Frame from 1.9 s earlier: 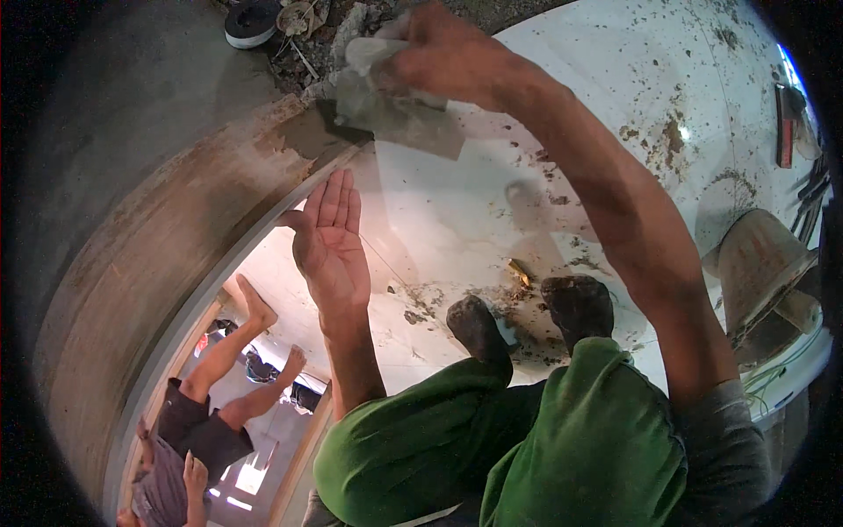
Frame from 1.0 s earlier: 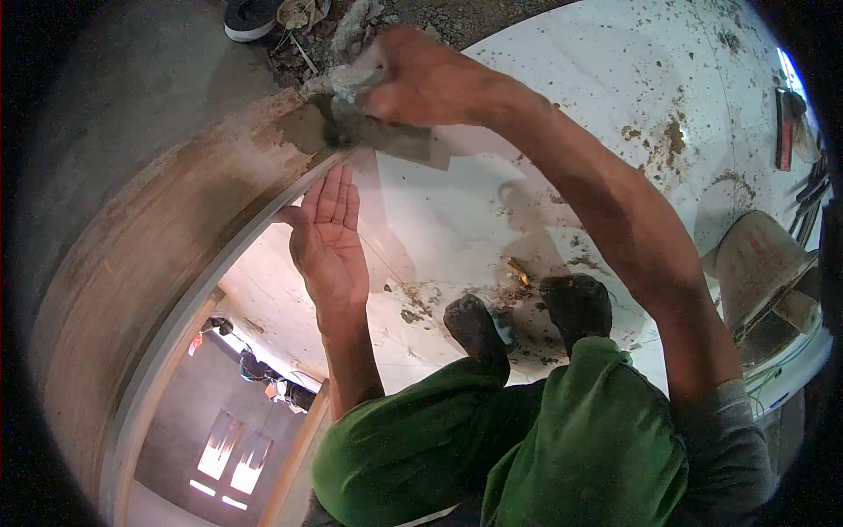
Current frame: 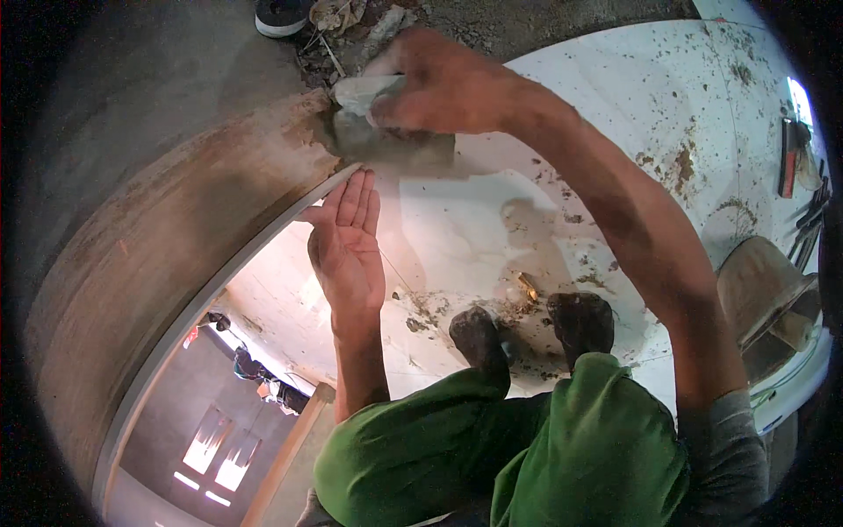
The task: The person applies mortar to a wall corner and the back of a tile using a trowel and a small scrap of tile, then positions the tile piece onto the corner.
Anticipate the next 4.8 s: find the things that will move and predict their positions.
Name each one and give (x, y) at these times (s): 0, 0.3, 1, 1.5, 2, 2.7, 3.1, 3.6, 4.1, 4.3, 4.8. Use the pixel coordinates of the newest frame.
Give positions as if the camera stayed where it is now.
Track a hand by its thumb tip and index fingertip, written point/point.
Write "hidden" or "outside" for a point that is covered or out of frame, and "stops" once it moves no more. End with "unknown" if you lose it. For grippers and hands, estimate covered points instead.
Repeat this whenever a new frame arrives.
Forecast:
small rectangular plastering trowel: (385, 134) (418, 105) (392, 118) (372, 123) (394, 108) (396, 99) (462, 195) (749, 421) (716, 383) (659, 379) (547, 289)
long white tile strip: (230, 266) (248, 267) (290, 269) (298, 284) (306, 279) (303, 280) (278, 207) (236, 189) (234, 191) (243, 184) (231, 191)
left hand: (302, 211)/(344, 177) (307, 211)/(348, 177) (318, 215)/(350, 177) (334, 217)/(337, 179) (334, 219)/(335, 179) (332, 216)/(340, 178) (334, 199)/(355, 176) (304, 178)/(324, 151) (307, 170)/(329, 148) (313, 167)/(332, 145) (335, 170)/(350, 147)
right hand: (385, 109)/(394, 98) (414, 84)/(411, 74) (397, 108)/(379, 98) (376, 121)/(363, 111) (396, 99)/(382, 88) (404, 85)/(390, 72) (489, 184)/(474, 161) (745, 433)/(756, 419) (693, 385)/(715, 379) (655, 393)/(663, 383) (556, 298)/(549, 286)

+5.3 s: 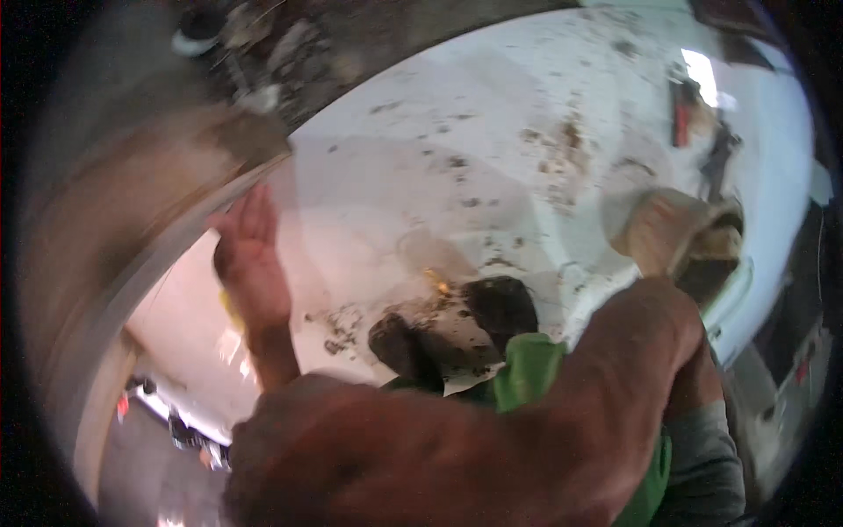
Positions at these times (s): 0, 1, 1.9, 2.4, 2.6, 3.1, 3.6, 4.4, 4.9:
small rectangular plastering trowel: (391, 214) (305, 151) (312, 141) (311, 150) (297, 156) (297, 138) (285, 137) (364, 161) (687, 323)
long white tile strip: (158, 257) (170, 294) (166, 288) (168, 287) (167, 286) (178, 289) (182, 287) (158, 277) (145, 229)
left hand: (209, 227)/(237, 193) (221, 236)/(241, 201) (215, 235)/(243, 198) (216, 236)/(245, 202) (216, 235)/(244, 201) (220, 234)/(239, 200) (209, 239)/(243, 200) (215, 226)/(241, 195) (212, 204)/(217, 180)
right hand: (395, 483)/(381, 468) (301, 135)/(302, 131) (319, 138)/(316, 130) (319, 151)/(320, 145) (310, 153)/(298, 141) (299, 130)/(284, 121) (287, 127)/(265, 124) (379, 139)/(368, 138) (693, 340)/(698, 324)

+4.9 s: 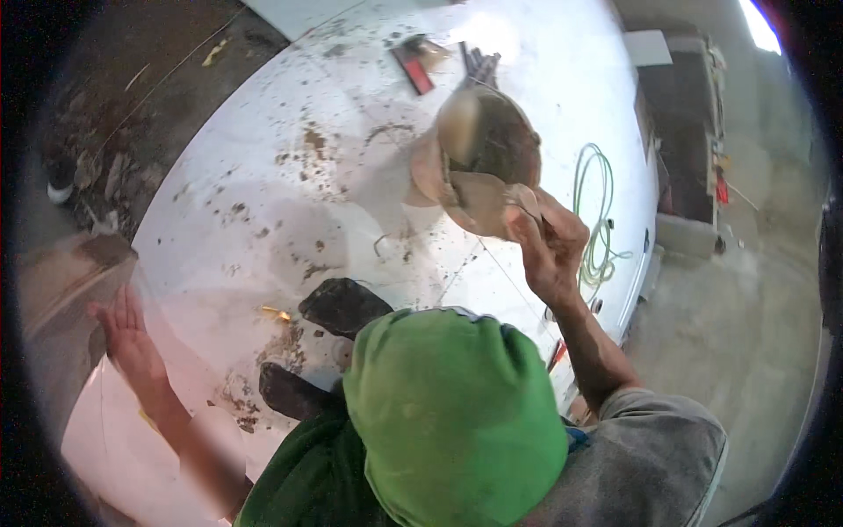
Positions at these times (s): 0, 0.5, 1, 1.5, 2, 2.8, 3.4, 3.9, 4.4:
small rectangular plastering trowel: (494, 206) (527, 228) (424, 278) (309, 247) (302, 248) stops
long white tile strip: (66, 349) (59, 344) (50, 382) hidden (50, 275) (71, 275) (41, 259) (69, 271) (47, 363)
left hand: (104, 314)/(105, 299) (98, 309)/(108, 295) (109, 310)/(107, 296) (107, 300)/(125, 287) (109, 287)/(121, 265) (141, 272)/(125, 290) (127, 255)/(101, 309) (131, 246)/(104, 298) (130, 262)/(111, 311)
right hand: (509, 213)/(505, 198) (519, 254)/(522, 230) (438, 281)/(433, 282) (309, 209)/(311, 192) (59, 330)/(54, 286) (74, 297)/(59, 287) (63, 278)/(54, 272) (78, 269)/(56, 276) (61, 313)/(53, 297)

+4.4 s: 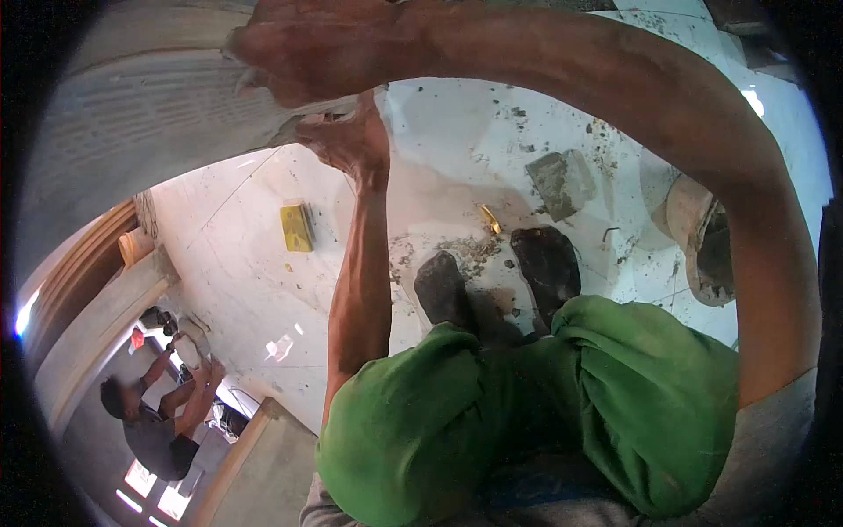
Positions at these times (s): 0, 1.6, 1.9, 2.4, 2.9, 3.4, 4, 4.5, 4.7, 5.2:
long white tile strip: (211, 112) (348, 253) (383, 227) (359, 236) (446, 177) (497, 146) (574, 107) (562, 106) (612, 85) (657, 74)
left hand: (368, 85)/(317, 115) (431, 272)/(412, 229) (378, 244)/(391, 227) (375, 246)/(378, 236) (393, 237)/(399, 223) (383, 243)/(399, 221) (447, 183)/(447, 165) (487, 174)/(492, 144) (513, 167)/(520, 142) (367, 340)/(414, 284)
right hand: (273, 73)/(272, 56) (422, 242)/(421, 232) (437, 228)/(438, 220) (421, 228)/(426, 222) (446, 217)/(427, 192) (518, 165)/(468, 123) (624, 126)/(586, 73) (608, 142)/(549, 83) (565, 155)/(497, 118) (597, 121)/(545, 87)

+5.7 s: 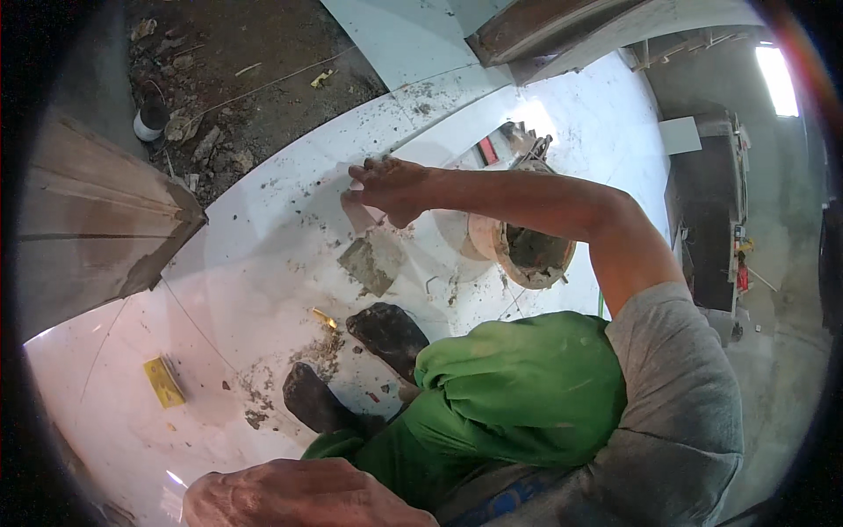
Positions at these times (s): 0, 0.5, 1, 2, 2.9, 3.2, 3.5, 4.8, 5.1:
small rectangular plastering trowel: (373, 261) (373, 261) (373, 261) (308, 274) (224, 225) (217, 222) (217, 221) (222, 222) (216, 217)
long white tile strip: (454, 134) (486, 122) (509, 108) stops
left hand: outside outside (297, 364)/(284, 328) (284, 359)/(285, 354) (314, 364)/(328, 390) stops
right hand: (393, 215)/(348, 199) (429, 171)/(393, 148) (409, 175)/(408, 152) (322, 256)/(322, 259) (223, 204)/(224, 209) (217, 202)/(220, 208) (216, 203)/(219, 205) (223, 202)/(219, 200) (221, 193)/(217, 196)

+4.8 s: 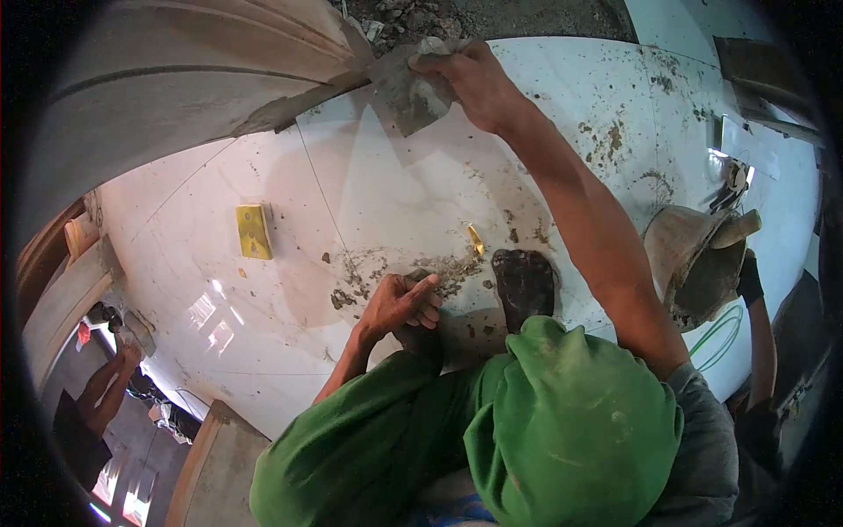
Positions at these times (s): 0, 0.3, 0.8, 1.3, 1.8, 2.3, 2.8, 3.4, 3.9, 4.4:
small rectangular plastering trowel: (411, 87) (411, 82) (494, 180) (541, 27) (549, 89) (448, 102) (448, 90) (440, 84) (458, 83) (440, 84)
left hand: (437, 276)/(436, 306) (439, 276)/(436, 305) (437, 275)/(433, 302) (436, 271)/(432, 300) (433, 271)/(431, 300) (430, 270)/(425, 299) stops
right hand: (417, 65)/(410, 60) (423, 55)/(412, 55) (517, 182)/(506, 161) (551, 49)/(545, 36) (552, 86)/(542, 84) (420, 82)/(417, 93) (415, 76)/(420, 88) (408, 67)/(409, 72) (423, 60)/(417, 71) (408, 65)/(406, 65)

